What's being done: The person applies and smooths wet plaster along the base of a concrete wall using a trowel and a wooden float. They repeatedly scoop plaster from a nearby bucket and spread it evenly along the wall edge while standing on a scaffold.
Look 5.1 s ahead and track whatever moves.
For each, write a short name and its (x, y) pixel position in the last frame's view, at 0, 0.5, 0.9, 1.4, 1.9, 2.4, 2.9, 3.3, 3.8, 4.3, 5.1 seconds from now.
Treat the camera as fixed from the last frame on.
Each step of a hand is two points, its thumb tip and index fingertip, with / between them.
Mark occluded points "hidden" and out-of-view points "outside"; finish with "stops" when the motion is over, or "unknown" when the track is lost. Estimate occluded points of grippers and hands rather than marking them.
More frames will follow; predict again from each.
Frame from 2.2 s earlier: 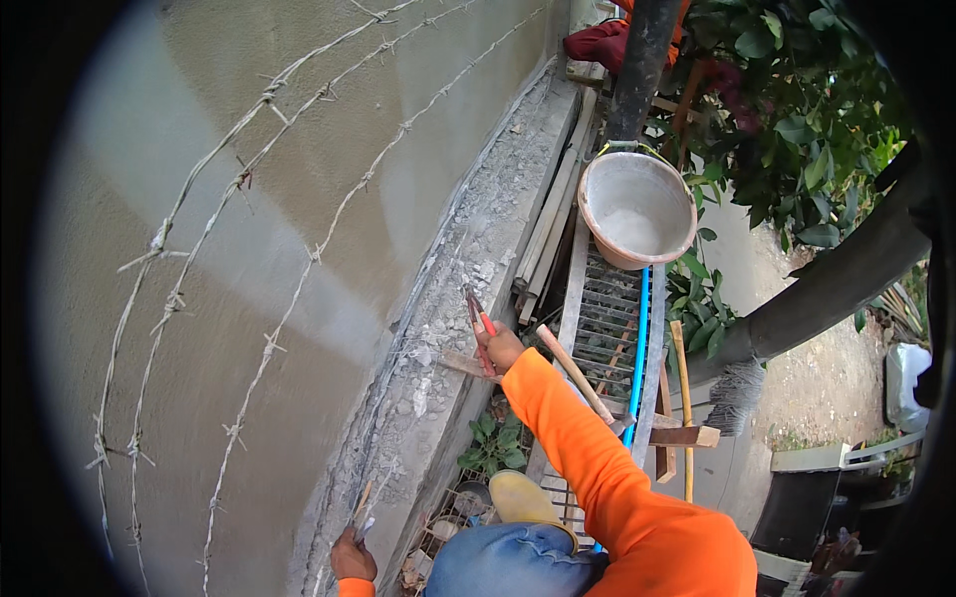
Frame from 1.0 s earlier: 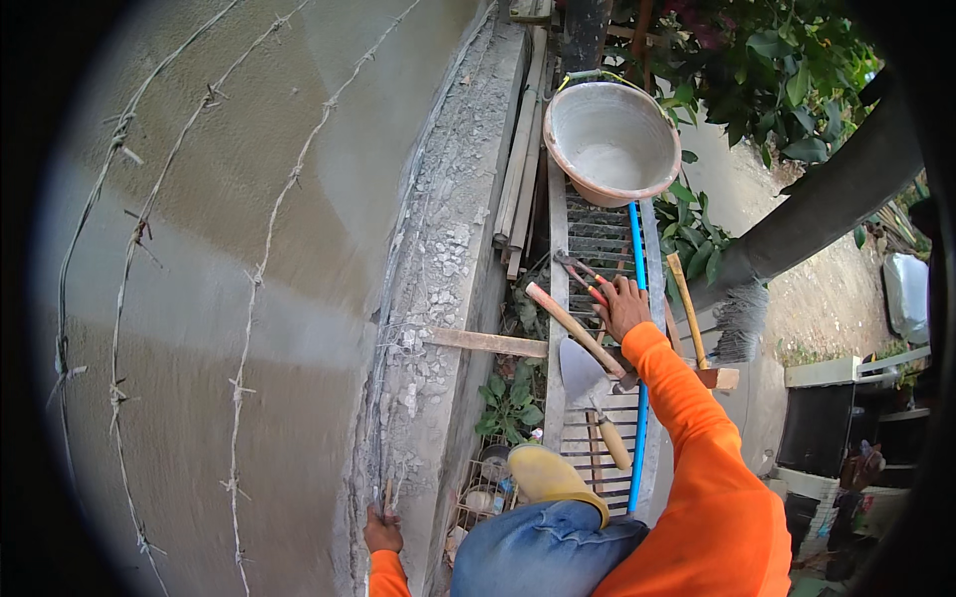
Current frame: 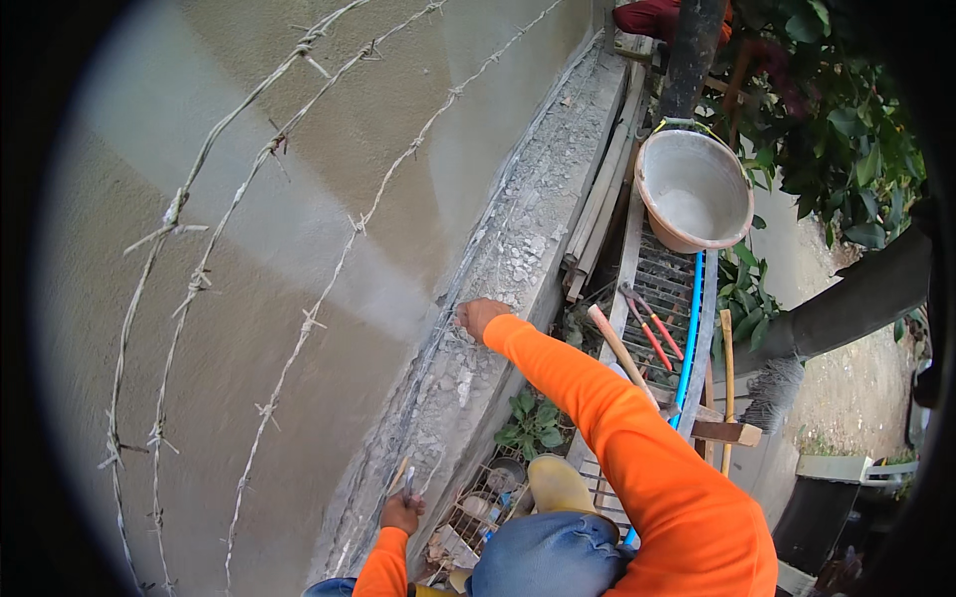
red-handled cutting pliers: (648, 324) (648, 324) (648, 324) (648, 324) (648, 324) (648, 324) (648, 324) (648, 324) (648, 324) (650, 307) (470, 375)
white string: (429, 478) (503, 268) (444, 476) (462, 348) (464, 371) (512, 404) (708, 383) (507, 415) (479, 435) (447, 463) (454, 454)
short steel chisel: (408, 487) (406, 486) (413, 498) (372, 485) (356, 472) (370, 475) (383, 471) (390, 468) (418, 429) (410, 506) (431, 507)
left hand: (416, 495)/(419, 498) (413, 496)/(414, 495) (420, 508)/(427, 511) (383, 494)/(389, 498) (364, 482)/(365, 488) (378, 484)/(377, 491) (389, 481)/(388, 483) (381, 474)/(377, 466) (445, 427)/(462, 429) (441, 509)/(448, 498) (465, 512)/(471, 505)
right hand: (451, 316)/(465, 317) (471, 288)/(474, 291) (571, 334)/(568, 330) (472, 351)/(467, 343) (482, 400)/(488, 402) (545, 451)/(551, 451) (743, 356)/(746, 381) (661, 444)/(680, 446) (583, 405)/(581, 390) (651, 319)/(658, 308) (472, 389)/(480, 385)

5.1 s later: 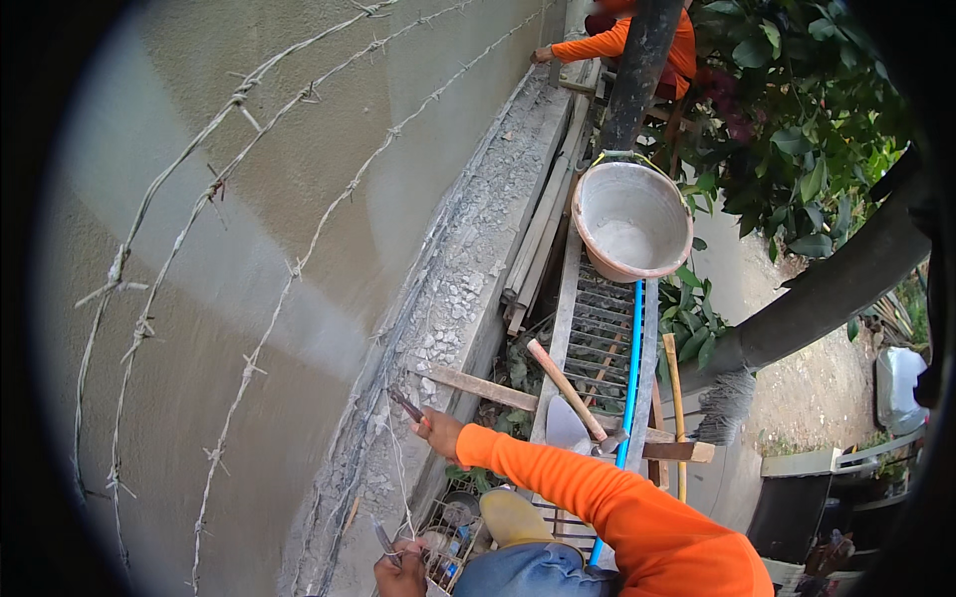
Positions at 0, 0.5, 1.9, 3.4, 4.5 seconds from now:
red-handled cutting pliers: (414, 413) (420, 418) (597, 358) stops
white string: (403, 493) (421, 506) (378, 459) hidden hidden
short steel chisel: (387, 546) (409, 540) (350, 458) (412, 435) hidden
left hand: (421, 549)/(426, 542) (430, 545)/(441, 545) (393, 456)/(401, 499) (422, 436)/(417, 426) (345, 480)/(330, 455)
right hand: (416, 428)/(424, 423) (409, 414)/(420, 416) (551, 376)/(561, 344) (462, 438)/(442, 392) (570, 352)/(569, 339)

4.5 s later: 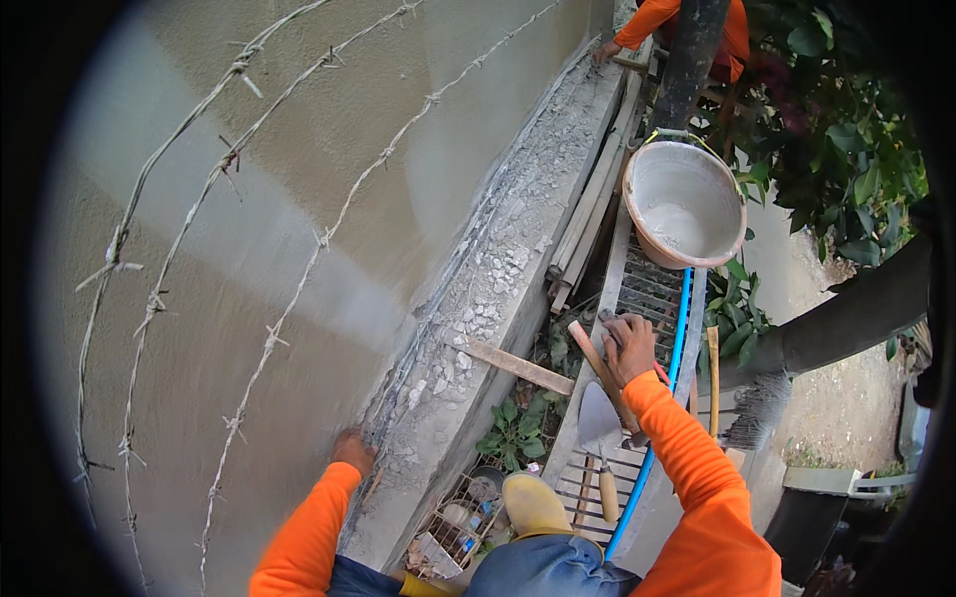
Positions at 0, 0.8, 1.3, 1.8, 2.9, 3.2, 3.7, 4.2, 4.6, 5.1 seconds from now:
wooden-handled hammer: (603, 378) (603, 378) (603, 378) (603, 378) (603, 378) (603, 378) (603, 378) (602, 370) (629, 362) (450, 454)
loose barbed wire strand: (382, 406) (377, 406) (368, 454) (372, 485) (342, 437) (380, 436) (357, 419) (390, 435) (382, 433) (337, 407)
left hand: (371, 450)/(359, 424) (369, 436)/(361, 433) (385, 436)/(381, 424) (409, 468)/(400, 444) (347, 453)/(346, 431) (389, 463)/(389, 452) (348, 439)/(344, 437) (410, 465)/(408, 461) (372, 448)/(368, 446) (333, 422)/(328, 424)
right hand: (611, 338)/(612, 324) (589, 381)/(588, 372) (590, 375)/(601, 359) (595, 352)/(606, 336) (464, 324)/(466, 325) (521, 330)/(521, 324) (616, 390)/(627, 380) (600, 361)/(613, 362) (625, 353)/(636, 351) (550, 461)/(488, 425)

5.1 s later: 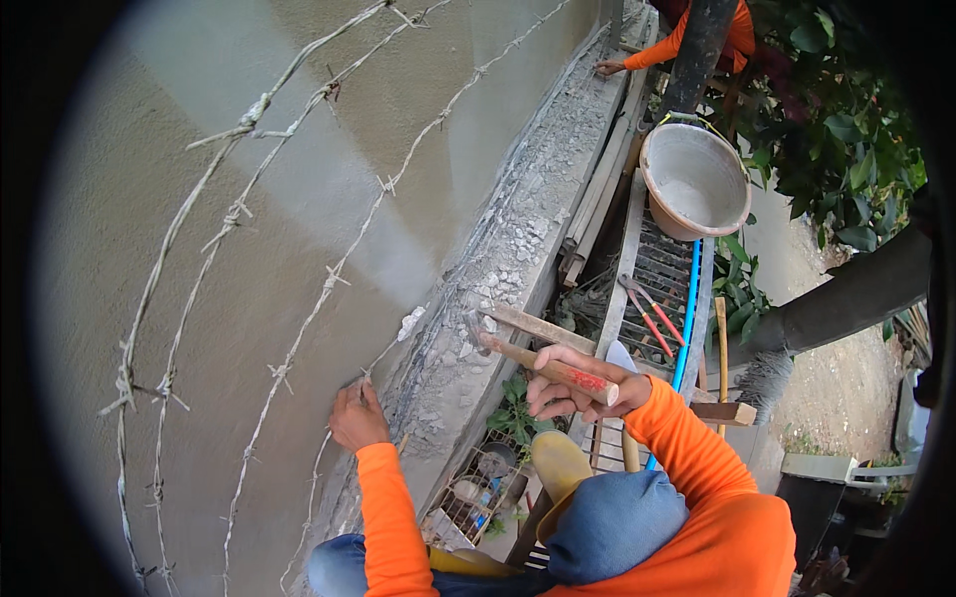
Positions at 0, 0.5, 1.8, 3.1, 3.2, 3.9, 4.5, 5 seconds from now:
wooden-handled hammer: (538, 363) (511, 404) (457, 358) (596, 237) (590, 233) (552, 214) (556, 218) (567, 188)
loose barbed wire strand: (373, 364) (377, 367) (385, 375) (420, 390) (420, 386) (423, 378) (408, 375) (398, 376)
left hand: (365, 383)/(359, 387) (370, 386)/(363, 389) (379, 393)/(373, 394) (410, 423)/(406, 423) (412, 423)/(407, 425) (407, 430)/(396, 431) (385, 434)/(374, 437) (389, 426)/(380, 427)
right hand: (600, 392)/(537, 365) (510, 418)/(507, 400) (468, 374)/(479, 393) (572, 260)/(552, 264) (563, 252)/(544, 256) (535, 233)/(520, 245) (540, 241)/(525, 258) (548, 221)/(542, 237)

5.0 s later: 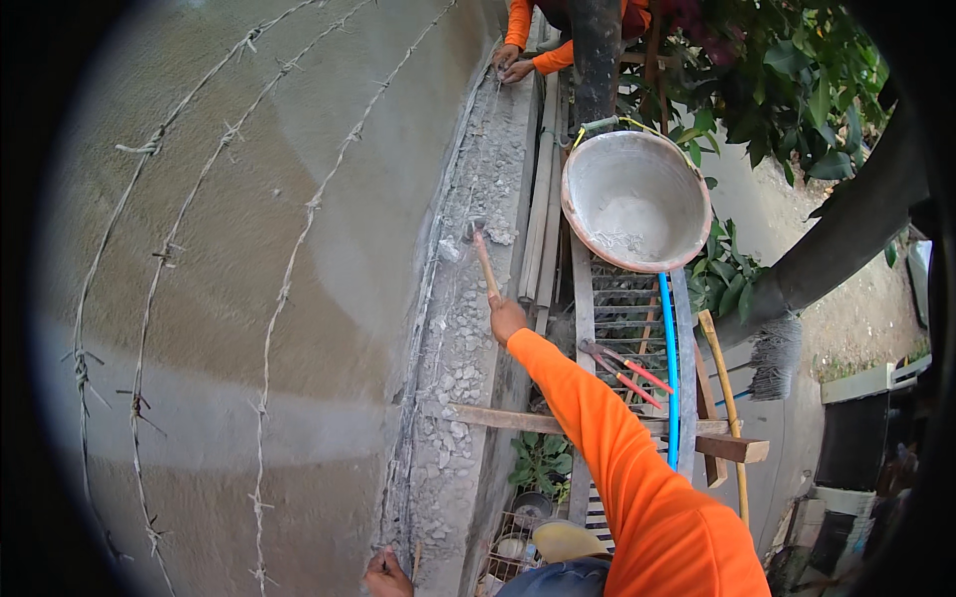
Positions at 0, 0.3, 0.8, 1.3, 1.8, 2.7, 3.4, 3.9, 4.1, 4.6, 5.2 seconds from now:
wooden-handled hammer: (487, 269) (491, 273) (523, 322) (516, 304) (519, 370) (517, 378) (565, 389) (633, 399) (646, 405) (656, 405) (640, 372)
loose barbed wire strand: (387, 500) (383, 495) (399, 516) (348, 521) (399, 540) (382, 506) (286, 511) (323, 524) (292, 530) (300, 530) (344, 594)
left hand: (393, 550)/(387, 549) (383, 550)/(378, 549) (386, 588)/(380, 580) outside outside (382, 562)/(377, 558) (307, 594)/(305, 588) outside/(331, 592) outside/(305, 596) outside/(308, 592) (357, 552)/(355, 546)
right hand: (489, 296)/(489, 312) (488, 302)/(486, 314) (519, 352)/(521, 366) (503, 350)/(503, 361) (512, 404)/(517, 411) (512, 409)/(519, 421) (576, 435)/(593, 429) (640, 446)/(654, 444) (649, 448)/(667, 447) (653, 444)/(671, 445) (640, 436)/(653, 433)

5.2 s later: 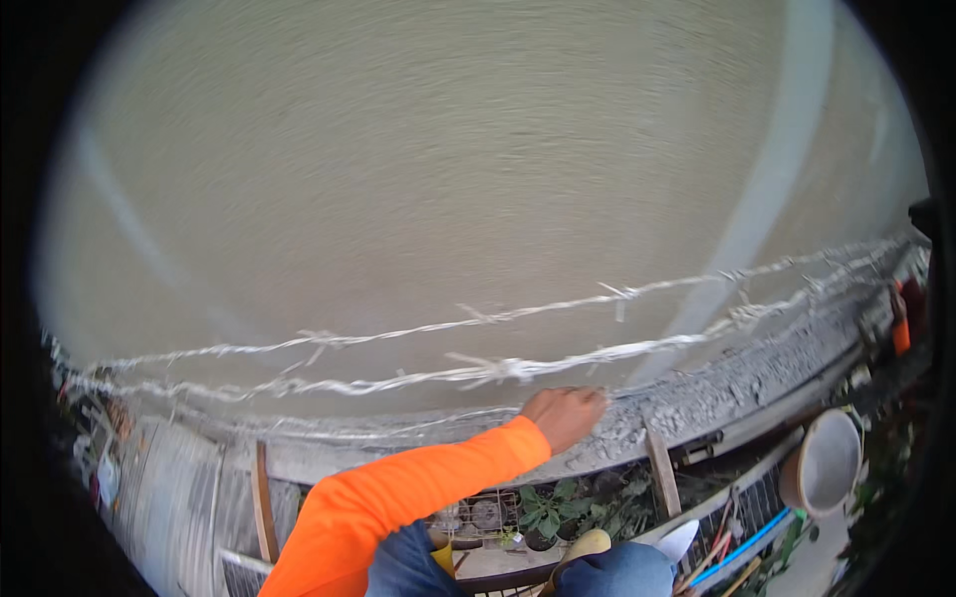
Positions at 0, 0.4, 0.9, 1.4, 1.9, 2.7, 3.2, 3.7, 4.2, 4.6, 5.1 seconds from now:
wooden-handled hammer: (733, 533) (716, 545) (695, 559) (691, 561) (687, 564) (679, 568) stops
loose barbed wire strand: (515, 409) (510, 399) (610, 376) (610, 371) (608, 370) (615, 379) (625, 373) (618, 372) (619, 367) (619, 373) (609, 377)
left hand: (599, 412)/(592, 406) (595, 402)/(596, 399) (578, 391)/(578, 382) (563, 396)/(564, 385) (569, 392)/(568, 379) (570, 396)/(570, 390) (579, 391)/(573, 385) (577, 388)/(570, 384) (578, 386)/(571, 381) (577, 391)/(570, 387) (574, 398)/(571, 387)
right hand: (687, 561)/(686, 570) (666, 530)/(672, 537) (667, 576)/(662, 589) (660, 578)/(656, 591) (657, 580)/(654, 592) (656, 580)/(656, 589) (653, 584)/(648, 596) stops

